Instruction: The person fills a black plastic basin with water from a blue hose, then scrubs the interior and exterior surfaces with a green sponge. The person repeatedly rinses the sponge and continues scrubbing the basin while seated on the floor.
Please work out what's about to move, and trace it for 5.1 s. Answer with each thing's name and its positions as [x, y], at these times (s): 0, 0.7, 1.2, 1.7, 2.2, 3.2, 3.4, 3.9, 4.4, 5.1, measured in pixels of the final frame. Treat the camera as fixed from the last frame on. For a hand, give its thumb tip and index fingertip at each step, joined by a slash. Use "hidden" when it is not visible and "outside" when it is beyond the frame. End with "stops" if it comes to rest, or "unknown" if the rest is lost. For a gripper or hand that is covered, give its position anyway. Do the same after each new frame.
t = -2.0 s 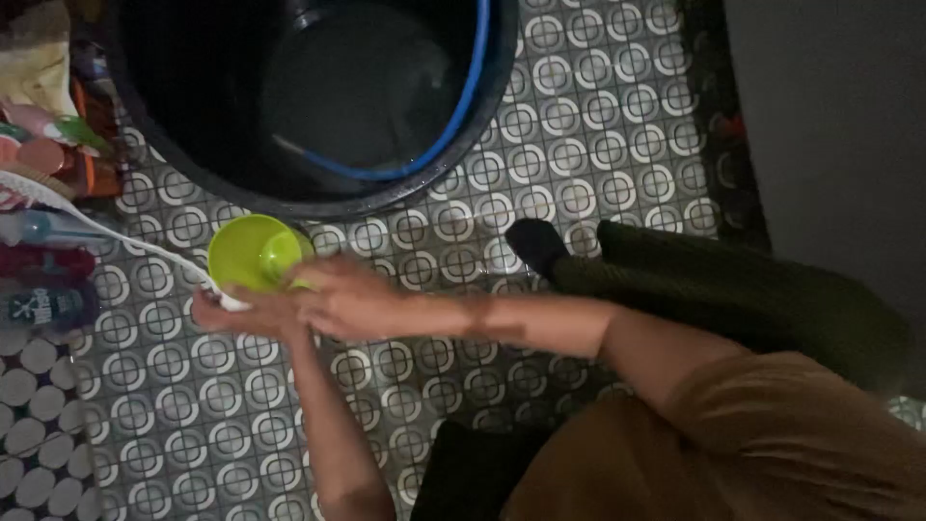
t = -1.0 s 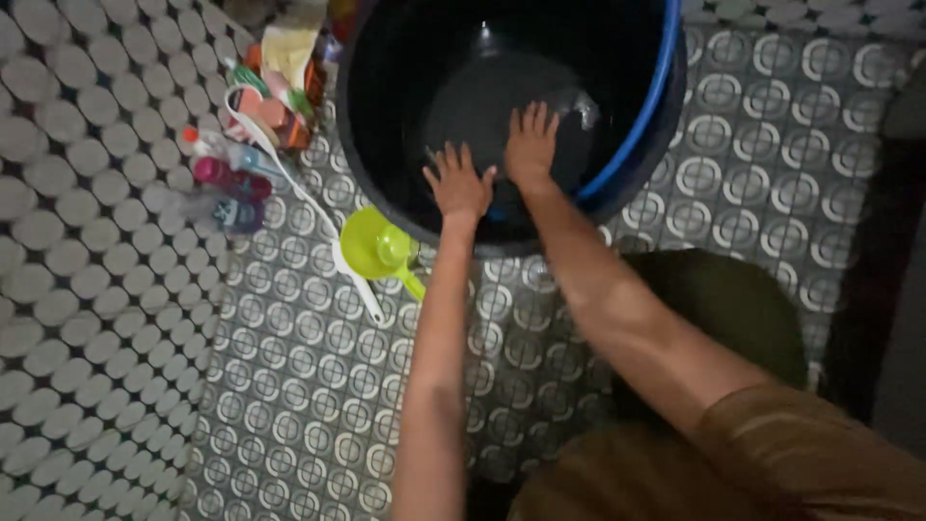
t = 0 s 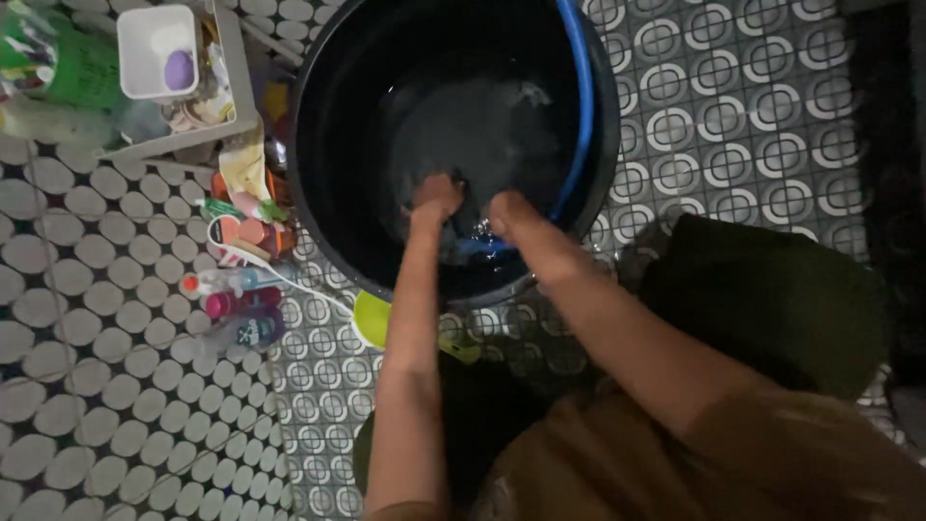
black plastic basin: [456, 142] [456, 142] [456, 142] [456, 142] [456, 142] [456, 142] [456, 142] [485, 176] stops
blue hose: [584, 130] [607, 128] [521, 107] [402, 80] [504, 76] [453, 82] [463, 90] [510, 133] [569, 190] [557, 142]
left hand: [463, 182]/[451, 180] [501, 208]/[491, 203] [413, 160]/[399, 153] [363, 144]/[374, 139] [361, 164]/[369, 175] [342, 177]/[339, 184] [350, 177]/[344, 182] [365, 190]/[349, 188] [390, 218]/[374, 217] [398, 215]/[376, 226]
right hand: [501, 232]/[506, 230] [519, 197]/[518, 188] [449, 286]/[466, 276] [468, 317]/[470, 313] [503, 189]/[496, 148] [491, 231]/[495, 198] [556, 195]/[566, 148] [587, 188]/[622, 126] [602, 169]/[636, 116] [603, 168]/[640, 111]

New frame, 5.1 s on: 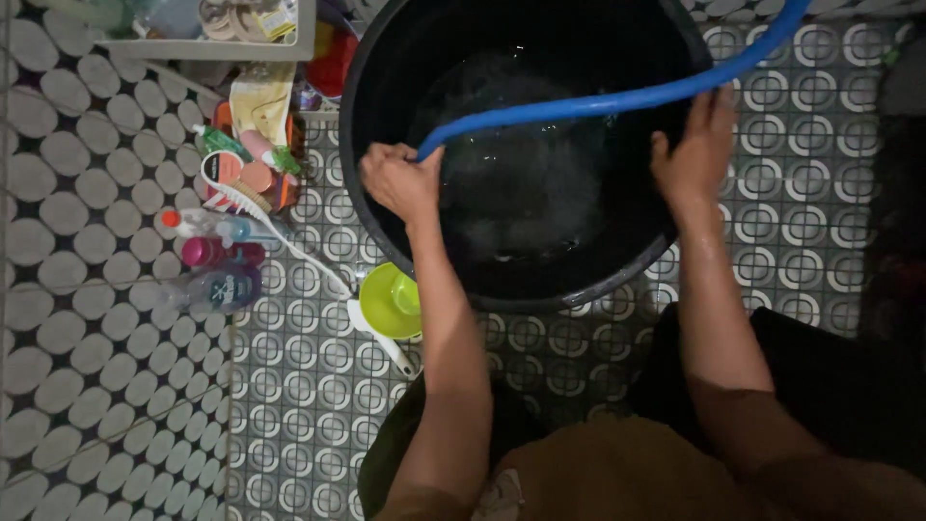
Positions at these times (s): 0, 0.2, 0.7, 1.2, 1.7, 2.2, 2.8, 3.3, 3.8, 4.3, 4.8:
black plastic basin: [530, 133] [525, 141] [526, 128] [529, 129] [526, 146] [536, 154] [554, 145] [545, 153] [518, 158] [515, 164] [480, 170]
blue hose: [615, 103] [593, 121] [585, 104] [604, 114] [625, 167] [647, 185] [667, 162] [635, 138] [556, 135] [573, 178] [596, 230]
left hand: [440, 151]/[415, 158] [431, 158]/[409, 173] [404, 157]/[380, 159] [405, 150]/[383, 153] [422, 157]/[389, 161] [454, 161]/[420, 164] [500, 134]/[465, 141] [482, 132]/[446, 143] [411, 151]/[382, 158] [390, 187]/[369, 196] [365, 208]/[355, 215]
right hand: [657, 137]/[709, 80] [678, 135]/[717, 80] [684, 148]/[726, 89] [684, 173]/[721, 105] [692, 167]/[699, 124] [702, 167]/[702, 138] [693, 184]/[705, 155] [696, 187]/[738, 143] [684, 166]/[725, 133] [672, 158]/[716, 112] [500, 162]/[476, 125]

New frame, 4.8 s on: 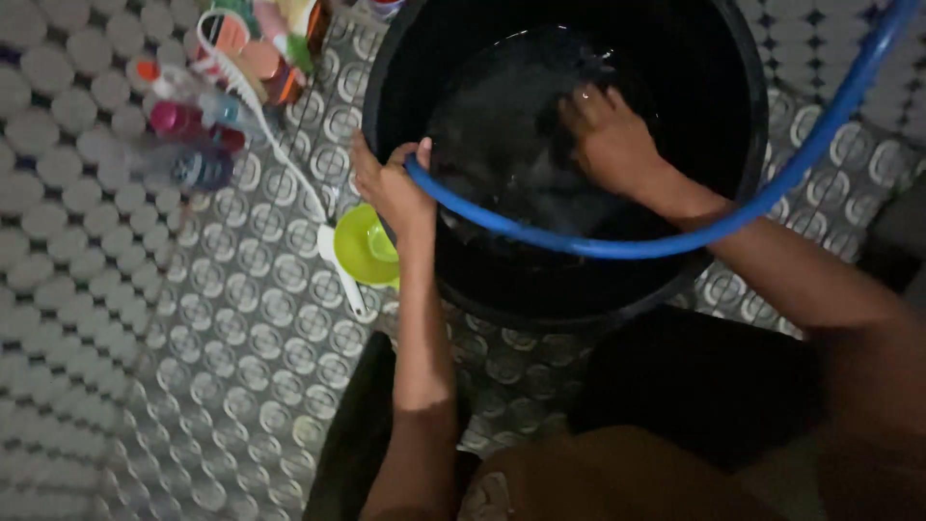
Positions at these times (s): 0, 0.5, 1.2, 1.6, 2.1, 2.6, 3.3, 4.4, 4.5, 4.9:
black plastic basin: [564, 142] [495, 163] [523, 167] [530, 174] [513, 174] [507, 179] [476, 204] [453, 230] [450, 233] [440, 237]
blue hose: [666, 247] [646, 285] [598, 303] [583, 309] [590, 312] [613, 312] [614, 314] [645, 326] [645, 327] [649, 336]
left hand: [428, 142]/[412, 146] [384, 246]/[356, 241] [403, 272]/[386, 270] [403, 279]/[386, 273] [391, 280]/[378, 272] [388, 276]/[363, 275] [403, 292]/[396, 283] [415, 301]/[418, 303] [416, 305]/[417, 303] [422, 319]/[418, 306]
right hand: [583, 138]/[576, 89] [658, 140]/[662, 80] [682, 110]/[677, 90] [720, 104]/[706, 102] [689, 135]/[703, 137] [647, 165]/[658, 130] [586, 187]/[595, 165] [522, 258]/[527, 223] [513, 264]/[509, 221] [483, 298]/[437, 248]

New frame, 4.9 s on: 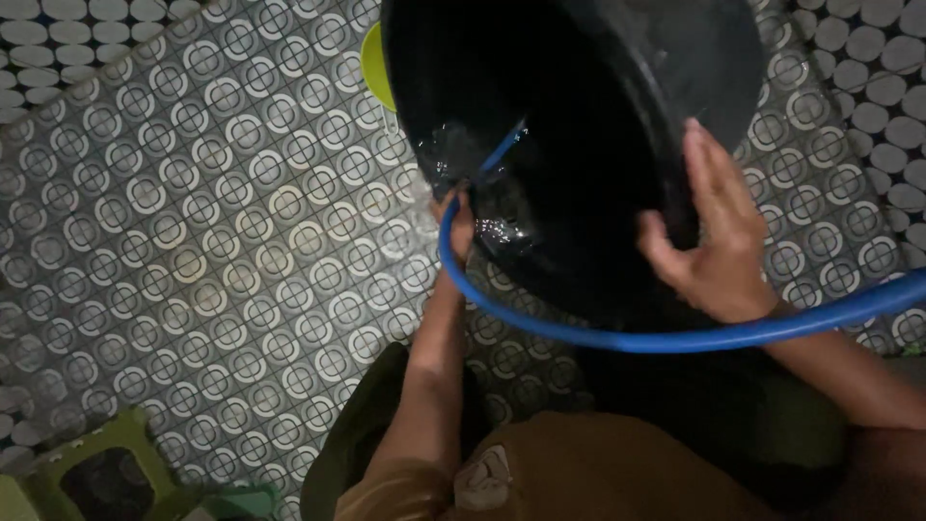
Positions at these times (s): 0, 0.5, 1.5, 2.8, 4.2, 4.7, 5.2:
black plastic basin: [576, 133] [571, 133] [624, 106] [677, 127] [629, 104] [587, 123] [605, 141]
blue hose: [644, 343] [638, 339] [652, 364] [629, 328] [659, 237] [636, 208] [679, 244]
left hand: [461, 199]/[465, 185] [460, 193]/[468, 189] [501, 160]/[510, 159] [465, 127]/[467, 120] [474, 88]/[455, 71] [440, 126]/[415, 90] [388, 152]/[379, 108]
right hand: [647, 209]/[688, 126] [656, 211]/[671, 137] [638, 262]/[637, 211] [845, 174]/outside [780, 259]/[845, 257] [654, 211]/[650, 189] [531, 207]/[514, 178]

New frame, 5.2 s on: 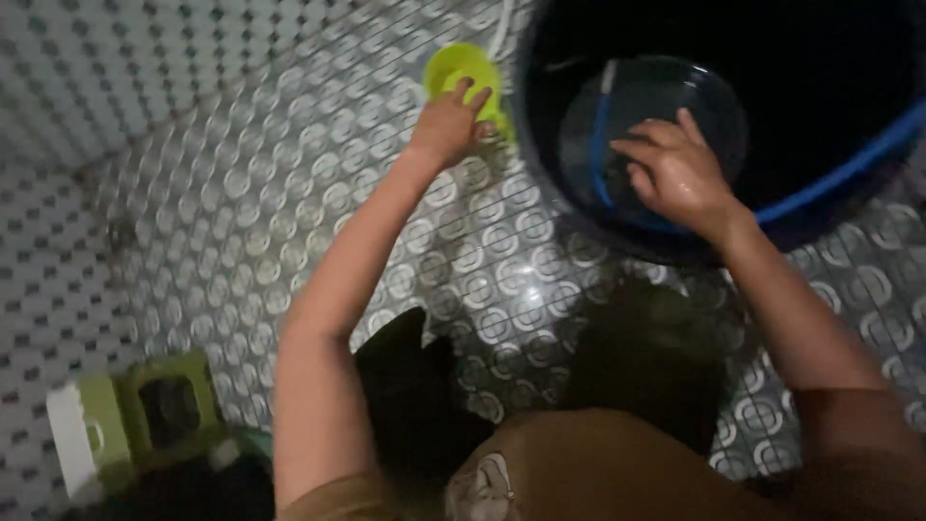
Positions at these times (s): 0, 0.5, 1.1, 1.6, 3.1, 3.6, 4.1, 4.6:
black plastic basin: [716, 109] [716, 109] [716, 109] [716, 109] [716, 109] [747, 88] [712, 110] [710, 102]
green sponge: [258, 440] [258, 440] [258, 440] hidden [625, 131] [606, 112] [571, 175] [572, 162]
left hand: [490, 129]/[488, 89] [413, 201]/[376, 173] [326, 328]/[292, 337] [323, 307]/[317, 311] [577, 139]/[554, 88] [550, 111]/[536, 53] [533, 112]/[518, 56] [532, 108]/[510, 56]
right hand: [633, 174]/[618, 147] [433, 200]/[413, 167] [353, 276]/[330, 262] [349, 290]/[318, 272] [659, 164]/[664, 119] [610, 141]/[617, 145] [590, 201]/[577, 186] [568, 175]/[587, 172]

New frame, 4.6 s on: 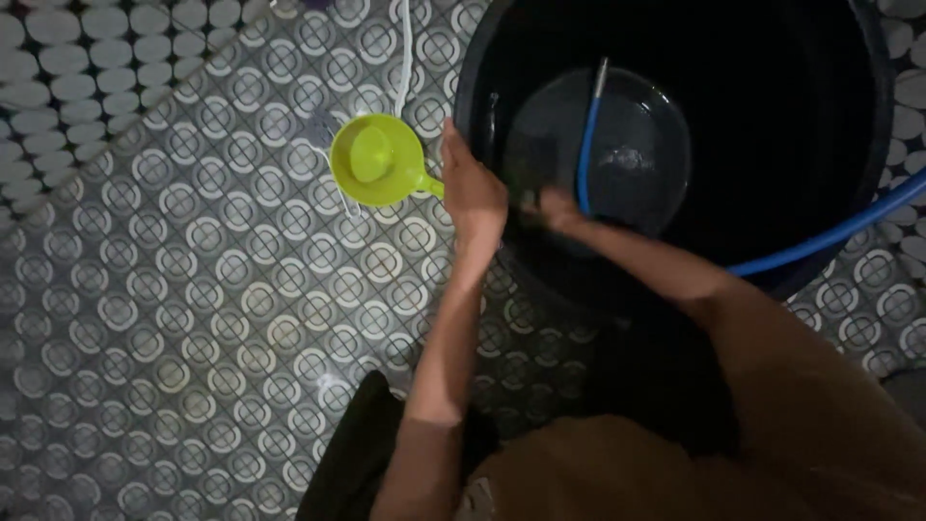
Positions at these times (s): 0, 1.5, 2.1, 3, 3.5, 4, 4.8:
black plastic basin: [668, 142] [675, 143] [675, 133] [642, 153] stops
blue hose: [774, 260] [774, 260] [774, 260] [774, 260] outside outside outside
green sponge: [527, 200] outside [463, 80] [525, 116] [571, 158] [801, 222] [849, 301]
left hand: [479, 169]/[444, 118] [467, 173]/[434, 126] [417, 155]/[414, 120] [532, 117]/[494, 92] [566, 105]/[542, 100] [786, 140]/[809, 143] [876, 256]/[851, 231]
right hand: [523, 207]/[541, 200] [502, 42]/outside [470, 132]/[452, 77] [550, 161]/[577, 116] [573, 183]/[580, 142] [788, 272]/[862, 197] [747, 349]/[787, 326]

